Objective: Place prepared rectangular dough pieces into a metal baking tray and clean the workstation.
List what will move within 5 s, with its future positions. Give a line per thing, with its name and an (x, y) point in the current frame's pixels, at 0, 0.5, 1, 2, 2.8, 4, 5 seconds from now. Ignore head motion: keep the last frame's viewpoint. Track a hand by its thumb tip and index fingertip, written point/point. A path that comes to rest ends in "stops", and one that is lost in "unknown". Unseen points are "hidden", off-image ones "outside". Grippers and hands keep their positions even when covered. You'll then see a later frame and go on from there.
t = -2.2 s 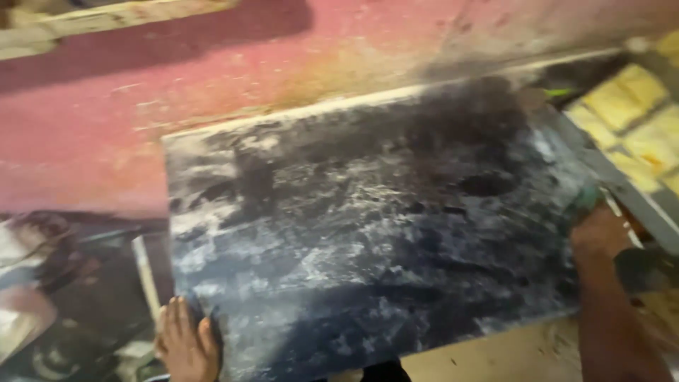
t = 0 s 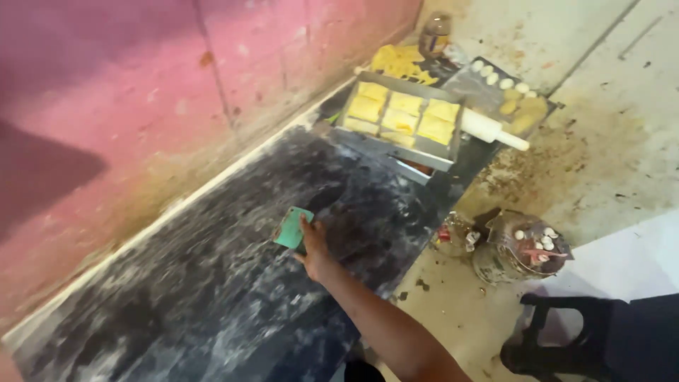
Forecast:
metal baking tray of rectangular pastries: (401, 119) (401, 119) (401, 119) (401, 119) (401, 119) (393, 113) outside
right hand: (303, 219)/(300, 224) (379, 228)/(371, 223) (436, 191)/(433, 185) (392, 141)/(389, 125) (418, 132)/(414, 123) (436, 110)/(433, 102) (347, 236)/(339, 226)

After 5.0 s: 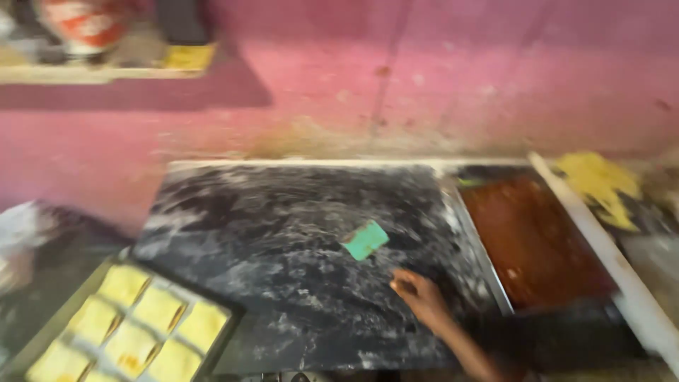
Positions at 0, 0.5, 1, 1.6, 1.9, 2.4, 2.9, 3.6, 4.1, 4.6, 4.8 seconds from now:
green plastic dough scraper: (365, 240) (364, 230) hidden hidden hidden (595, 352) (630, 323) stops
metal baking tray of rectangular pastries: (125, 334) (187, 285) stops
right hand: (394, 282)/(398, 270) (369, 234)/(394, 222) (348, 227)/(344, 225) (482, 322)/(473, 309) (443, 284)/(439, 284) (606, 363)/(617, 358) (578, 311)/(579, 310) (591, 314)/(578, 307) (599, 319)/(570, 303) (548, 253)/(557, 240) (539, 277)/(560, 244)

